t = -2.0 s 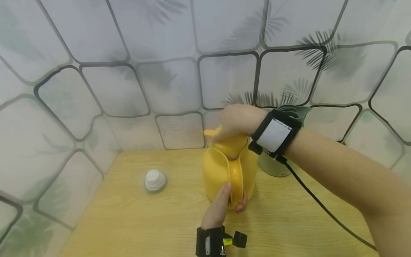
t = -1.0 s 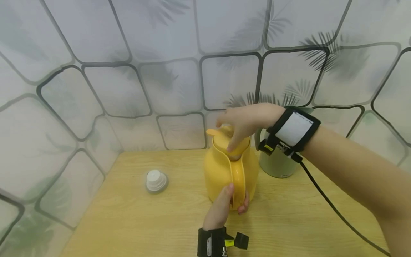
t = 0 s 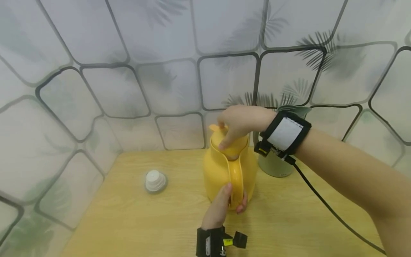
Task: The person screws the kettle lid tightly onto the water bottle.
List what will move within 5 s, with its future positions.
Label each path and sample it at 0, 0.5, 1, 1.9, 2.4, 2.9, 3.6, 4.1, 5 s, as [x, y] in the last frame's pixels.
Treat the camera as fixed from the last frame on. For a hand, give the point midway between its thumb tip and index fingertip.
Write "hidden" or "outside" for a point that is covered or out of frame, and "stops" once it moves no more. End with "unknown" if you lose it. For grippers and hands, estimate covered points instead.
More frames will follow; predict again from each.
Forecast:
right hand: [221, 140] [222, 138] [220, 138] [223, 133] [229, 128] [224, 143] stops

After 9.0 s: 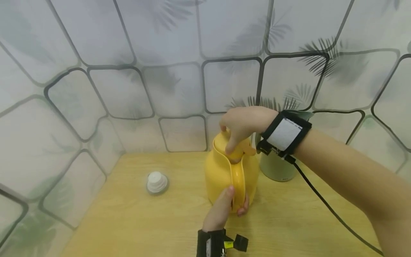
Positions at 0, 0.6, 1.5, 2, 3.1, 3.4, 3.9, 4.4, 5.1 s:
right hand: [226, 143] [239, 145] [236, 147] [235, 147] [232, 148] [230, 150] [232, 150] [233, 151] [229, 149]

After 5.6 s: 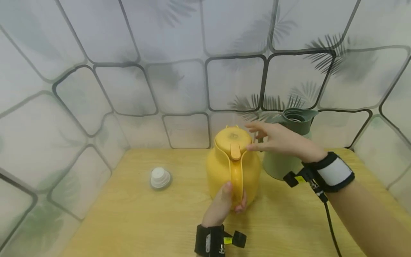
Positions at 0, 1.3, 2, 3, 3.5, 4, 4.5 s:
yellow thermos jug: [234, 171] [234, 171] [224, 158] [208, 142] stops
yellow thermos lid: [233, 138] [234, 139] [224, 127] [205, 112] stops
left hand: [235, 193] [233, 194] [220, 180] [205, 148] [205, 151] [207, 151] [201, 147]
right hand: [244, 137] [251, 175] [239, 164] [223, 143] [223, 144] [240, 145] [266, 130]

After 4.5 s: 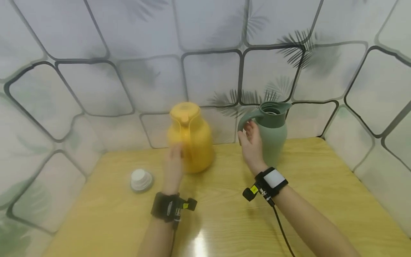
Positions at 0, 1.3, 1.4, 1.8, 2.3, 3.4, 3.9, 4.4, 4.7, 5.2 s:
green thermos jug: [268, 138] [255, 137] [254, 137] [252, 138] [253, 139] [249, 142] [250, 148] [249, 161] [244, 168] [240, 174]
left hand: [181, 145] [225, 163] [227, 159] [228, 144] [236, 139] [234, 142] [234, 147] [231, 159] [227, 167] [222, 173]
right hand: [244, 125] [249, 133] [249, 134] [252, 135] [254, 135] [252, 142] [256, 151] [254, 169] [250, 180] [244, 189]

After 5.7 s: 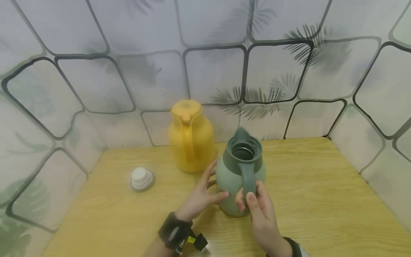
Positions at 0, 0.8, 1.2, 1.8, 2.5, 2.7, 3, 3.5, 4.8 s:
left hand: [223, 176] [221, 178] [221, 178] [218, 181] [160, 176] [144, 162] [150, 165] [153, 173] [148, 179]

